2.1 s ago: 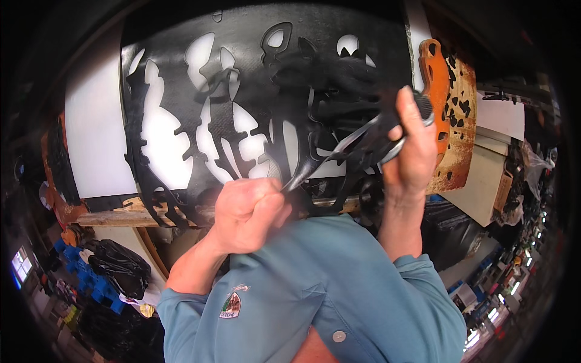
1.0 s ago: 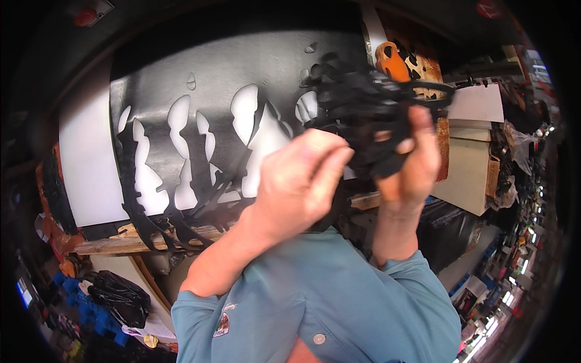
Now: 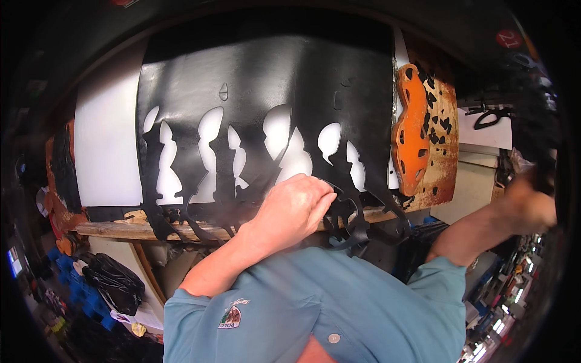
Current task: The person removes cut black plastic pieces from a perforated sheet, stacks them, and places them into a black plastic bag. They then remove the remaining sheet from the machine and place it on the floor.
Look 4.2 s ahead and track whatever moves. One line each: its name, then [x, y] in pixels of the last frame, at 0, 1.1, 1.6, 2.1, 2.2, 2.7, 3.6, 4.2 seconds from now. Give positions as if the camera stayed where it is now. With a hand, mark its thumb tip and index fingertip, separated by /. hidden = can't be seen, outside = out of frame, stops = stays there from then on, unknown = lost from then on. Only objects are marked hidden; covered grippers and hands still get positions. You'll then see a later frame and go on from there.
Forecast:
large perforated black sheet: [263, 118] [206, 132] [239, 104] [243, 106] [249, 112] [250, 115] [267, 117] [262, 111]
bunch of cut black plastic pieces: [531, 136] [265, 175] [37, 145] [69, 166] stops
left hand: [327, 198]/[328, 189] [232, 196]/[251, 205] [22, 164]/[29, 148] [62, 188]/[66, 191] [57, 190]/[57, 196] [191, 89]/[190, 69] [244, 138]/[239, 108] [233, 136]/[223, 130]
right hand: [517, 143]/[511, 136] [278, 235]/[260, 215] [314, 123]/[312, 122] [315, 123]/[314, 126] [315, 122]/[315, 126] [225, 146]/[215, 118] [304, 200]/[303, 189] [396, 160]/[426, 134]

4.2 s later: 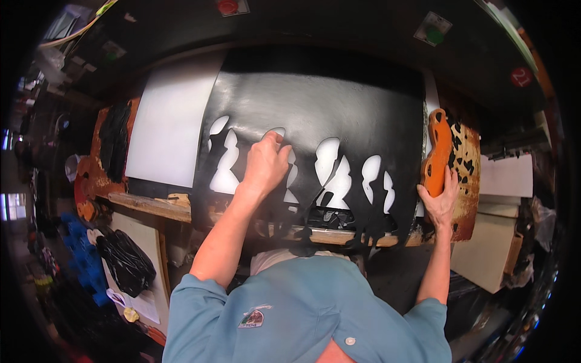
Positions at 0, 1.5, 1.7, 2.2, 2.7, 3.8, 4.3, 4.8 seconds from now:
orange cutting die: [438, 152] [279, 109] [281, 113] [277, 115] [256, 121] [256, 121] [256, 121] [270, 155]
large perforated black sheet: [313, 132] [304, 136] [304, 136] [304, 136] [291, 152] [288, 172] [269, 203] [268, 239]
sliding table with white cutting board: [277, 132] [277, 132] [277, 132] [277, 132] [275, 138] [262, 158] [243, 176] [235, 216]
left hand: [287, 148]/[278, 142] [224, 128]/[219, 115] [220, 126]/[217, 113] [211, 139]/[209, 131] [247, 201]/[239, 206] [236, 179]/[226, 189] [246, 222]/[238, 230] [218, 232]/[212, 218]
right hand: [422, 188]/[449, 165] [240, 148]/[253, 111] [242, 154]/[258, 112] [243, 169]/[253, 119] [309, 152]/[312, 148] [324, 189]/[328, 193] [310, 211]/[315, 195] [232, 240]/[236, 205]

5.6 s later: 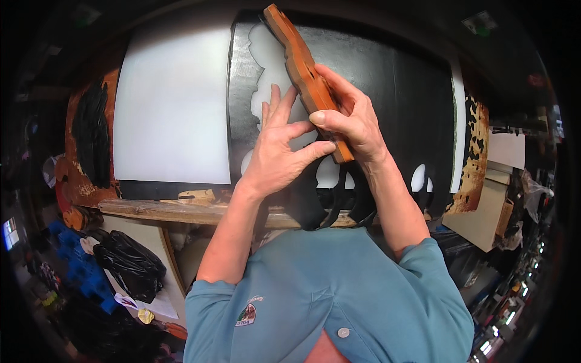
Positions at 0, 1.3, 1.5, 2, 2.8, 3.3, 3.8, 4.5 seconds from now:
orange cutting die: [309, 83] [343, 84] [339, 87] [336, 93] hidden hidden [337, 156] [338, 189]
large perforated black sheet: [348, 113] [348, 113] [348, 113] [347, 137] [358, 160] [353, 162] [359, 188] [353, 228]
sliding table with white cutting board: [281, 109] [281, 109] [281, 109] [301, 126] [307, 168] [305, 177] [322, 205] [332, 247]
left hand: [328, 149]/[322, 129] [261, 145]/[251, 133] [291, 197]/[288, 191] [306, 190]/[297, 196] [324, 170]/[308, 168] [314, 164]/[305, 172] [312, 211]/[305, 220] [310, 220]/[311, 203]
right hand: [318, 116]/[318, 72] [334, 146]/[363, 96] [341, 149]/[367, 104] [351, 140]/[370, 102] [427, 163]/[431, 164] [407, 162]/[419, 159] [409, 198]/[418, 192] [328, 241]/[348, 205]

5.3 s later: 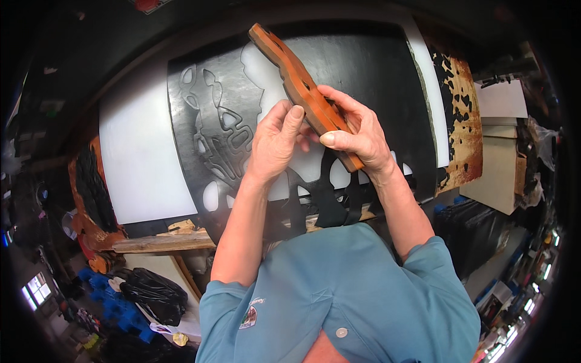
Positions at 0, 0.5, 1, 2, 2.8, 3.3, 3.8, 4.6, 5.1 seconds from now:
orange cutting die: [304, 93] [336, 83] [392, 92] [341, 94] [355, 111] [356, 151] [356, 151] [356, 151] [338, 88]
large perforated black sheet: [304, 127] [304, 127] [304, 127] [304, 127] [322, 130] [310, 149] [308, 145] [301, 126] [308, 108]
sliding table with white cutting board: [263, 132] [263, 132] [263, 132] [263, 132] [290, 142] [273, 164] [277, 166] [269, 138] [276, 115]
black lattice cut piece: hidden [272, 119] [271, 109] [261, 107] [270, 95] stops
left hand: [300, 106]/[308, 118] [254, 132]/[253, 151] [255, 136]/[254, 149] [305, 135]/[300, 111] [310, 204]/[310, 207] [297, 190]/[289, 198] [303, 185]/[289, 192] [308, 191]/[300, 200] [315, 166]/[305, 172]
right hand: [326, 138]/[320, 91] [362, 136]/[342, 86] [410, 146]/[405, 84] [351, 126]/[360, 101] [357, 159]/[384, 125] [452, 105]/[451, 103] [381, 165]/[383, 165] [400, 162]/[403, 156] [337, 133]/[356, 79]

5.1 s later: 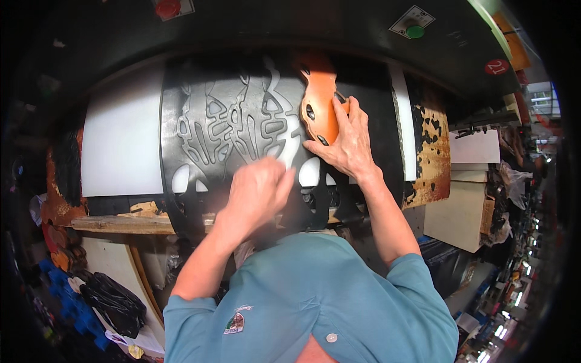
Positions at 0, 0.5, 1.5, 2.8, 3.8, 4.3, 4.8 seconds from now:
orange cutting die: [320, 98] [343, 85] [477, 110] [409, 112] [407, 107] [366, 95] [372, 103]
black lattice cut piece: hidden [334, 99] [343, 96] [343, 96] [343, 96] [318, 103] [309, 121]
left hand: [287, 172]/[276, 176] [311, 113]/[299, 91] [299, 121]/[289, 114] [365, 92]/[357, 69] [359, 192]/[371, 175] [322, 134]/[327, 111] [311, 166]/[314, 158]
right hand: [311, 146]/[337, 99] [361, 130]/[358, 97] [496, 167]/[466, 114] [384, 155]/[412, 129] [394, 154]/[408, 123] [364, 149]/[377, 112] [360, 150]/[385, 121]

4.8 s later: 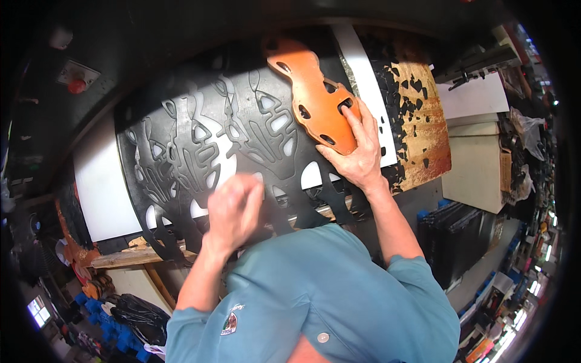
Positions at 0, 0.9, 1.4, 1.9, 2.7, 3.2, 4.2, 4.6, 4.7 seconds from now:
orange cutting die: [313, 95] hidden hidden hidden [340, 129] [337, 122] [346, 89] [357, 90] [363, 90]
large perforated black sheet: [245, 136] [255, 154] [251, 146] [218, 137] [233, 175] [244, 154] [253, 141] stops
sliding table with white cutting board: [222, 145] [228, 174] [230, 159] [201, 147] [213, 177] [224, 157] [231, 149] stops
black lattice cut piece: hidden hidden hidden hidden hidden hidden [346, 109] [323, 116] [294, 116]
left hand: [260, 188]/[257, 182] [266, 175]/[255, 186] [258, 166]/[246, 183] [231, 154]/[216, 170] [238, 197]/[229, 215] [281, 210]/[271, 227] [387, 151]/[358, 135] [312, 147]/[316, 155] [275, 147]/[283, 152]
right hand: [324, 149]/[346, 107] [380, 123]/[383, 130] [374, 129]/[374, 133] [325, 132]/[325, 124] [345, 191]/[343, 180] [345, 172]/[370, 131] [367, 112]/[350, 81] [371, 105]/[351, 79] [378, 101]/[356, 78]

